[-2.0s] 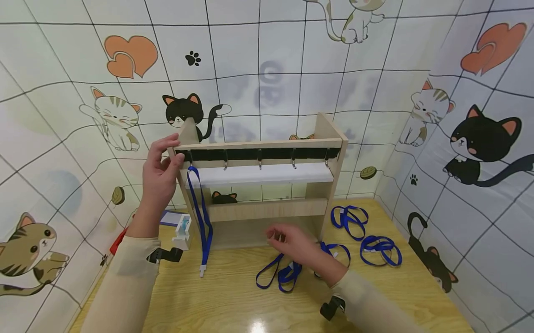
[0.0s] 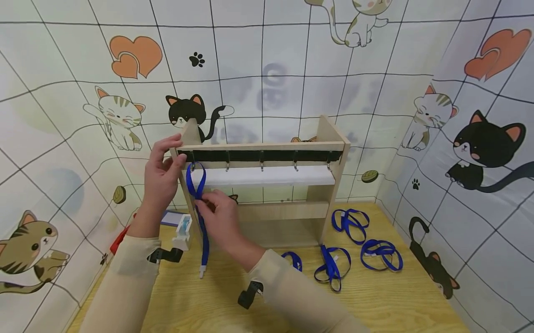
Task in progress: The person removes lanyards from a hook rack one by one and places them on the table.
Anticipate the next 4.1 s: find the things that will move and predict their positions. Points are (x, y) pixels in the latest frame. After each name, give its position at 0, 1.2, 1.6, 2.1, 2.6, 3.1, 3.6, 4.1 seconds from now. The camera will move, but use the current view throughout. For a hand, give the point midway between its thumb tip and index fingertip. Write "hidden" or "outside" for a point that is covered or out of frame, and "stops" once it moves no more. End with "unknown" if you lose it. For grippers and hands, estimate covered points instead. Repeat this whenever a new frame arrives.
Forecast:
blue lanyard: (201, 218) (236, 221) (224, 237) (227, 258) (234, 267) (233, 269) (232, 273) (225, 278)
right hand: (198, 202) (232, 197) (222, 214) (229, 234) (240, 245) (241, 248) (236, 255) (226, 264)

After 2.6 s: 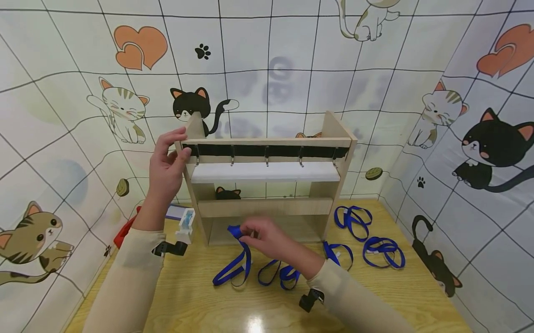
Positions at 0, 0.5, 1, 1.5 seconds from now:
blue lanyard: (238, 262) (236, 264) (235, 268) (228, 272)
right hand: (243, 240) (245, 243) (239, 250) (229, 259)

